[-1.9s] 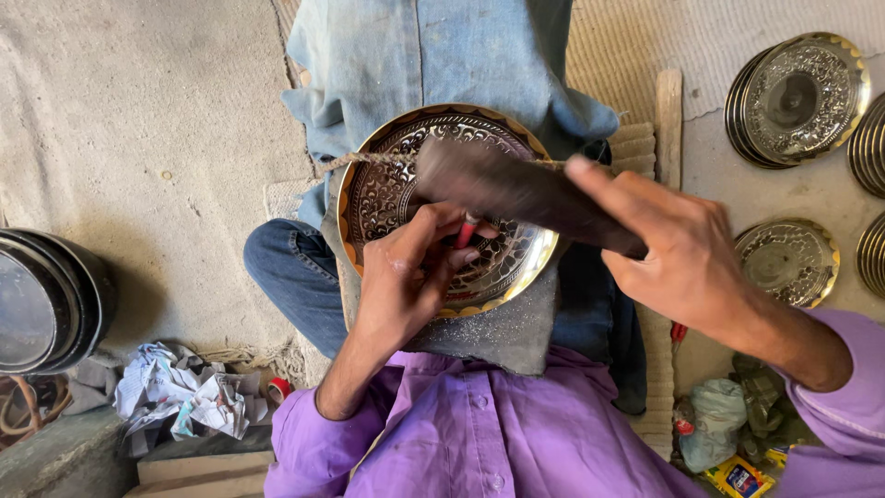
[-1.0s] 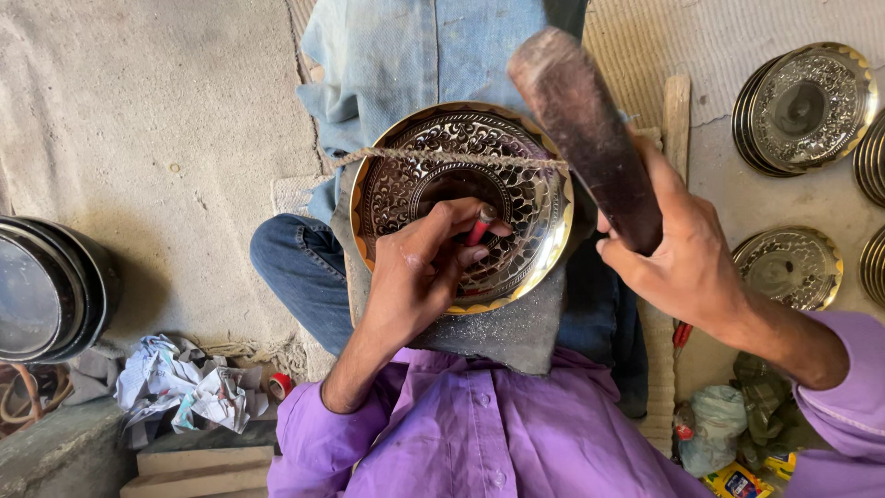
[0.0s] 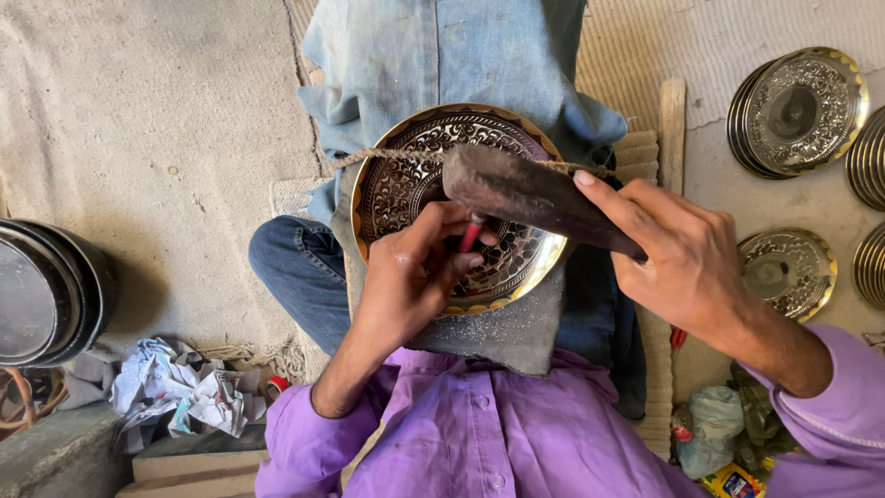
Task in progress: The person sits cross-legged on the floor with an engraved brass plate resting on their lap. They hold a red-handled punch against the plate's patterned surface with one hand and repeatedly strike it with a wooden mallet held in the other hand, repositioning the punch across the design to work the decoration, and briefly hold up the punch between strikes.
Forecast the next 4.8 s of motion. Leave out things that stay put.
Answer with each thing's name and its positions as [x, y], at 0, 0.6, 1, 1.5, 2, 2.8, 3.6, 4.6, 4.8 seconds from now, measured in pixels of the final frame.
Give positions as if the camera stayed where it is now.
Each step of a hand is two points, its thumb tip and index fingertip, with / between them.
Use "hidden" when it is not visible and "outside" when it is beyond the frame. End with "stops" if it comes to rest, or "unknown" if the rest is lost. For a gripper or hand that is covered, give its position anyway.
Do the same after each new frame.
dark wooden mallet: [550, 202] [587, 183] [580, 194] [590, 179] [563, 211] [664, 145] [579, 207] [517, 166] [516, 169]
red-handled metal punch: [470, 237] [475, 241] [477, 239] [477, 240] [477, 239] [477, 234] [431, 251] stops
left hand: [469, 256]/[473, 215] [473, 259]/[481, 219] [472, 258]/[483, 216] [474, 258]/[486, 216] [473, 258]/[488, 217] [469, 252]/[485, 214] [442, 264]/[421, 233] [448, 263]/[424, 228] [447, 264]/[426, 228]
right hand: [624, 241]/[583, 173] [608, 256]/[615, 168] [611, 256]/[612, 167] [611, 253]/[612, 162] [621, 252]/[595, 175] [613, 247]/[646, 145] [587, 263]/[613, 191] [604, 226]/[524, 130] [602, 230]/[520, 130]

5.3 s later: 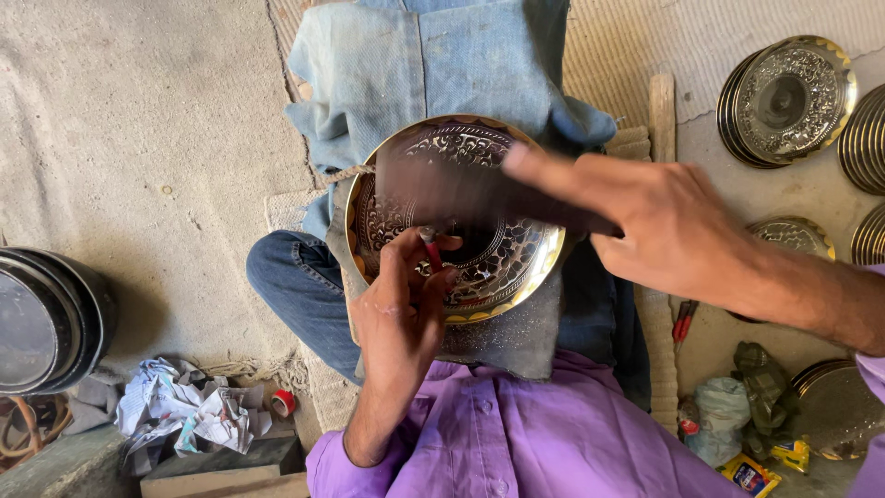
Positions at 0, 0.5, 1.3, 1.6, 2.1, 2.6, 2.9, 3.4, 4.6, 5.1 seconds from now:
dark wooden mallet: [509, 196] [513, 188] [546, 206] [641, 206] [691, 328] [766, 451] [680, 378] [624, 334] [637, 336] [623, 325]
red-handled metal punch: [433, 253] [435, 255] [436, 250] [471, 240] [527, 296] stops
left hand: [446, 270]/[422, 235] [446, 271]/[425, 233] [448, 266]/[427, 230] [478, 266]/[477, 218] [503, 316]/[562, 296] [501, 316]/[562, 306] [501, 316]/[561, 308] stops
right hand: [593, 227]/[525, 127] [608, 229]/[521, 147] [610, 215]/[531, 139] [601, 249]/[639, 191] [615, 335]/[653, 326] [664, 396]/[772, 404] [632, 352]/[655, 366] [624, 337]/[663, 335] [632, 335]/[677, 325] [648, 330]/[660, 320]

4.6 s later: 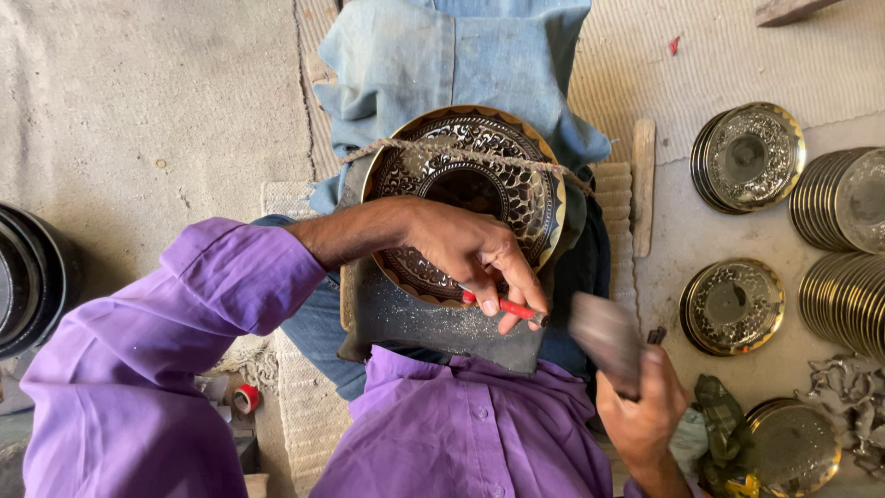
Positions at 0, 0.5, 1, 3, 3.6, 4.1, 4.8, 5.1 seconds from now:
dark wooden mallet: [613, 349] [598, 343] [612, 309] [600, 334] [594, 344] [677, 248] [553, 236] [644, 179]
red-handled metal punch: [512, 308] [512, 307] [525, 283] [421, 255] [481, 246] [493, 255] [492, 256] [491, 249]
left hand: [488, 317]/[544, 321] [491, 317]/[547, 321] [516, 302]/[559, 283] [438, 272]/[423, 228] [484, 274]/[483, 222] [491, 282]/[502, 226] [487, 280]/[501, 228] [484, 273]/[500, 224]
right hand: [606, 354]/[649, 343] [619, 354]/[631, 342] [603, 338]/[646, 300] outside [616, 339]/[604, 299] [623, 320]/[636, 284] [605, 278]/[621, 208] [601, 279]/[632, 193]

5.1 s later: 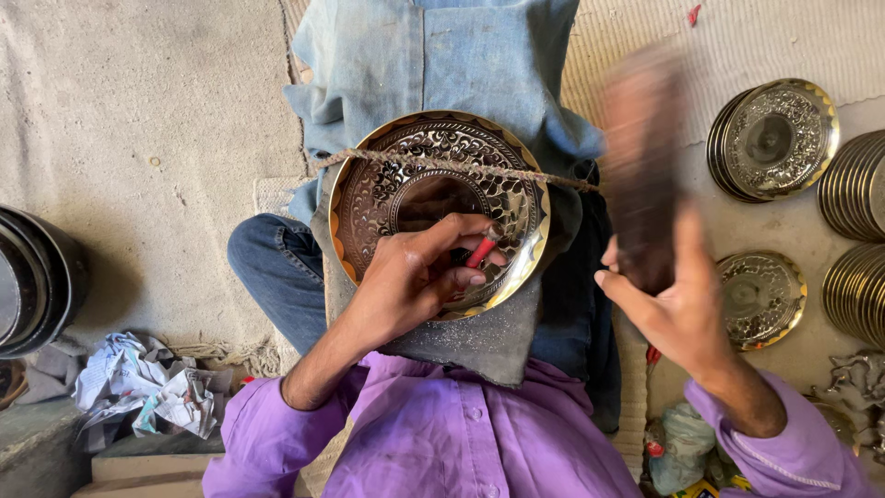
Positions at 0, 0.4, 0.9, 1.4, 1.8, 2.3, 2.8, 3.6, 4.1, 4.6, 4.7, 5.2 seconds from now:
dark wooden mallet: [646, 177] [608, 186] [551, 232] [601, 194] [597, 197] [592, 201] [645, 140] [578, 127] [517, 189] [550, 150] [521, 192] [547, 169]
red-handled metal punch: [481, 252] [482, 251] [483, 254] [487, 254] [487, 254] [445, 236] [445, 245] [451, 245] stops
left hand: [475, 276]/[490, 226] [479, 276]/[492, 227] [470, 274]/[497, 224] [480, 276]/[498, 227] [478, 276]/[497, 226] [459, 260]/[453, 216] [452, 265]/[442, 220] [457, 262]/[448, 219] stops
right hand: [601, 280]/[633, 191] [609, 276]/[612, 189] [609, 276]/[613, 185] [606, 276]/[617, 184] [606, 276]/[615, 184] [589, 275]/[617, 186] [593, 243]/[664, 143] [583, 224]/[620, 109] [581, 246]/[552, 148] [586, 244]/[563, 144] [586, 247]/[563, 143] [591, 244]/[559, 152]

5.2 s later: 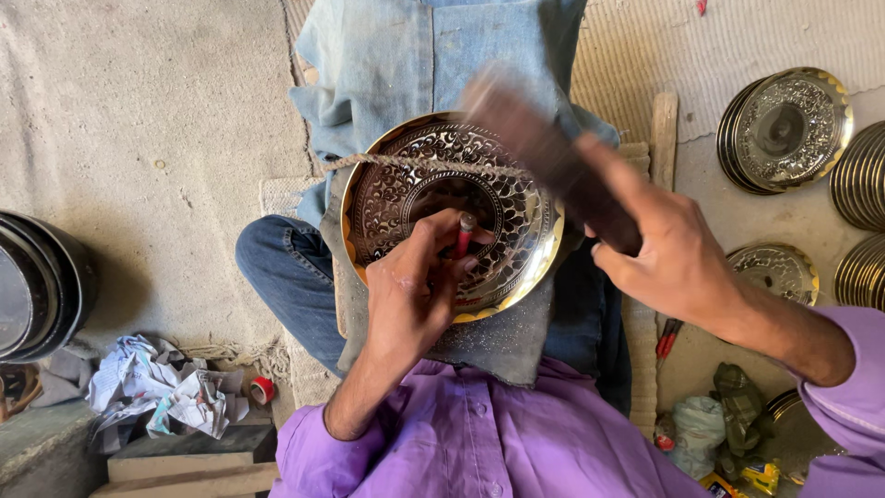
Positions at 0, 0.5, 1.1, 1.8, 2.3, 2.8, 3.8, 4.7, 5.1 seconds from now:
dark wooden mallet: [557, 166] [532, 200] [672, 240] [663, 181] [664, 153] [615, 165] [618, 171] [594, 185] [661, 174]
red-handled metal punch: [463, 242] [466, 243] [480, 224] [513, 232] [512, 229] [514, 232] [516, 234] [508, 225] [514, 242]
left hand: [464, 258]/[459, 217] [466, 259]/[464, 219] [485, 247]/[482, 197] [514, 250]/[509, 200] [517, 253]/[510, 204] [515, 253]/[513, 202] [517, 255]/[521, 209] [514, 250]/[510, 201] [512, 265]/[523, 216]
right hand: [601, 241]/[570, 149] [600, 240]/[567, 148] [582, 262]/[622, 243] [631, 264]/[669, 205] [657, 227]/[705, 131] [661, 236]/[651, 133] [660, 240]/[659, 129] [660, 242]/[630, 157] [658, 243]/[708, 151]

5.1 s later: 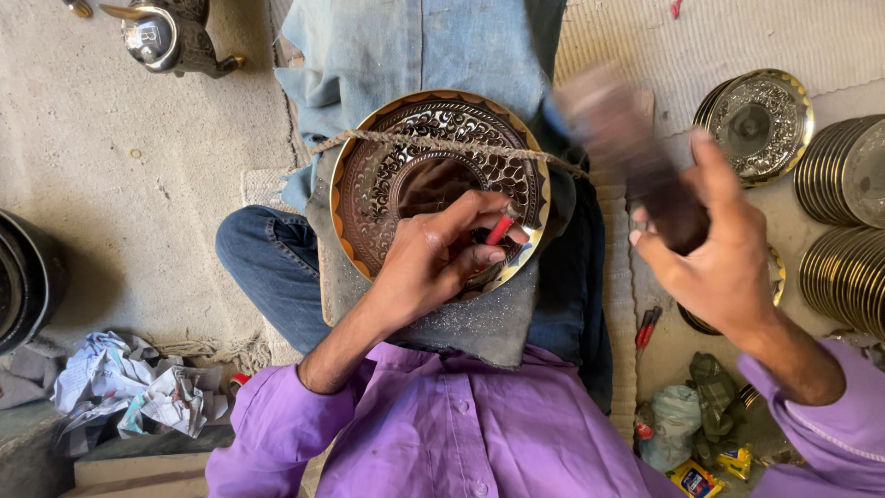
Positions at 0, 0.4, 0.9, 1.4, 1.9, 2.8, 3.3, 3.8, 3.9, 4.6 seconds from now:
dark wooden mallet: [639, 163] [569, 208] [617, 174] [596, 198] [614, 188] [630, 207] [648, 224] [610, 203] [618, 198] [581, 216]
red-handled metal punch: [499, 230] [499, 230] [501, 232] [501, 232] [503, 231] [478, 209] [498, 233] stops
left hand: [497, 252]/[507, 203] [498, 254]/[509, 209] [498, 255]/[509, 209] [502, 255]/[509, 203] [503, 253]/[510, 203] [482, 236]/[489, 188] [495, 259]/[512, 205] [501, 260]/[519, 210] stops
right hand: [636, 231]/[682, 140] [626, 248]/[634, 155] [629, 252]/[636, 157] [638, 248]/[646, 152] [643, 249]/[653, 152] [586, 263]/[631, 198] [589, 270]/[626, 244] [615, 270]/[645, 188] [614, 268]/[626, 197] [617, 262]/[638, 190]

